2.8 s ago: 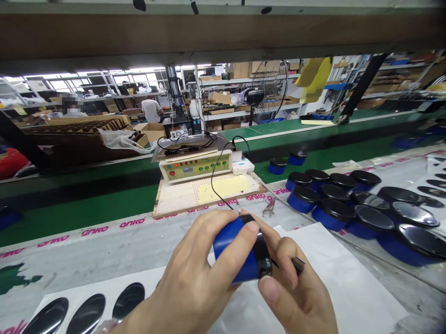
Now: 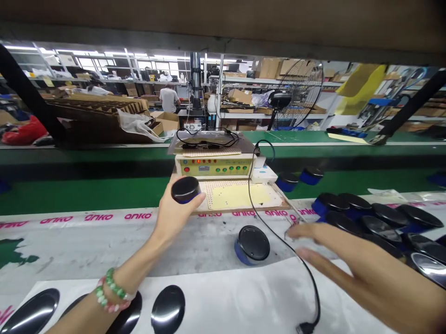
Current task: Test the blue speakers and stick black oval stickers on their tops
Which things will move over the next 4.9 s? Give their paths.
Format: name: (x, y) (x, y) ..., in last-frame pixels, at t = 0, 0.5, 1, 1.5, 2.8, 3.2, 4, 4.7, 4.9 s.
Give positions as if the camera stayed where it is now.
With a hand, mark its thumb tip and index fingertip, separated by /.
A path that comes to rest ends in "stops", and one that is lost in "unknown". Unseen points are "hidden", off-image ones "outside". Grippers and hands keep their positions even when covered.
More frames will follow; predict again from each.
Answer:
blue speaker with black top: (186, 193) (211, 222) (211, 222) (212, 221) (214, 227) stops
black pen: hidden hidden hidden hidden (235, 177) (235, 177) (233, 179) (227, 186) (227, 186)
left hand: (202, 193)/(187, 179) (216, 234)/(215, 206) (216, 234)/(215, 207) (217, 235)/(215, 208) (219, 243)/(216, 214) stops
right hand: (292, 241)/(281, 232) (250, 214)/(239, 210) unknown

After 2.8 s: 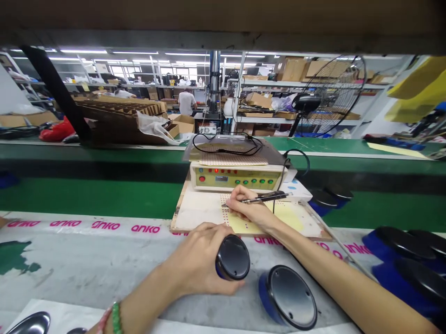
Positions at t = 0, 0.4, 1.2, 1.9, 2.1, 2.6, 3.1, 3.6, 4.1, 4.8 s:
blue speaker with black top: (232, 259) (232, 262) (232, 264) (231, 263) (232, 263) (232, 262) (231, 262) (224, 239) (232, 238) hidden
black pen: (263, 198) (263, 196) (259, 198) (251, 212) stops
left hand: (238, 283)/(235, 241) (238, 284)/(238, 241) (239, 284)/(238, 241) (239, 284)/(238, 242) (239, 284)/(238, 244) (238, 282)/(237, 244) (238, 282)/(237, 244) (233, 256)/(227, 224) (243, 256)/(241, 207) unknown
right hand: (225, 200)/(233, 202) (228, 201)/(242, 208) (227, 206)/(240, 211) (232, 213)/(229, 216) (230, 216)/(228, 221) (231, 214)/(228, 221) (232, 214)/(229, 221) (236, 228)/(243, 234) (246, 230)/(227, 203) unknown

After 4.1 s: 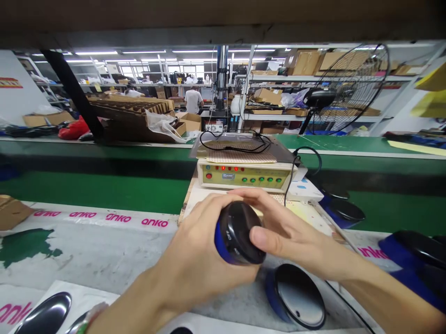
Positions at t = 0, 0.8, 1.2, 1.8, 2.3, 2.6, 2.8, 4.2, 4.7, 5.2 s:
blue speaker with black top: (295, 296) (295, 296) (295, 296) (295, 296) outside outside (214, 289) outside outside outside

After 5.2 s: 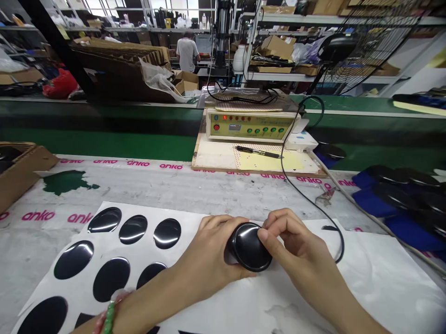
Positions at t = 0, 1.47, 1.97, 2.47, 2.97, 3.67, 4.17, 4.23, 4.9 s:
blue speaker with black top: (248, 247) hidden (155, 132) stops
blue speaker with black top: (330, 156) (330, 156) (346, 154) (303, 209) (294, 218) (321, 235) (267, 222) (244, 194) (237, 180)
black USB cable: (298, 191) (321, 185) (331, 184) (346, 181) (370, 177) (297, 172) (307, 185) (313, 182) (293, 198)
black oval sticker: (252, 246) hidden (153, 126) stops
right hand: (262, 228)/(270, 243) (357, 275)/(347, 279) unknown

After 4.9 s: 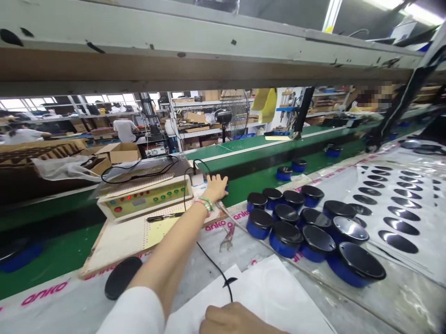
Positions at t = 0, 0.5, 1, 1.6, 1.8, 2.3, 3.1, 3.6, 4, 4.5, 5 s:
blue speaker with black top: (220, 187) (164, 285) outside (126, 328) outside outside (102, 239) (124, 238) (122, 238) (120, 239) (113, 240)
black USB cable: (205, 253) (207, 248) (178, 247) (173, 244) (161, 247) (154, 241) (180, 269) stops
left hand: (238, 183)/(235, 176) (108, 308)/(177, 245) (62, 312)/(135, 285) (57, 309)/(117, 270) outside/(120, 279) (43, 312)/(118, 280) (75, 229)/(89, 228) (104, 226)/(115, 224) (102, 226)/(114, 225) (100, 227)/(113, 226) (80, 230)/(101, 226)
right hand: outside outside outside outside/(129, 311) unknown

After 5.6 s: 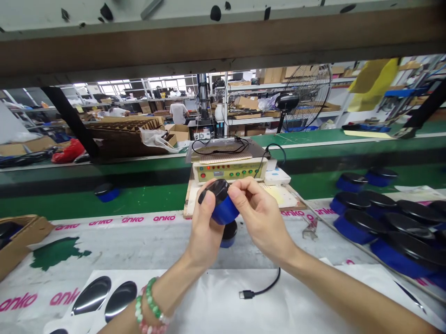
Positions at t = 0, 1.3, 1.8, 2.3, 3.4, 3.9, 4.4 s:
blue speaker with black top: (357, 226) (357, 226) (357, 226) (374, 220) (322, 267) (334, 296) (362, 320)
black USB cable: (277, 276) (277, 276) (277, 276) (336, 274) hidden (411, 231) hidden

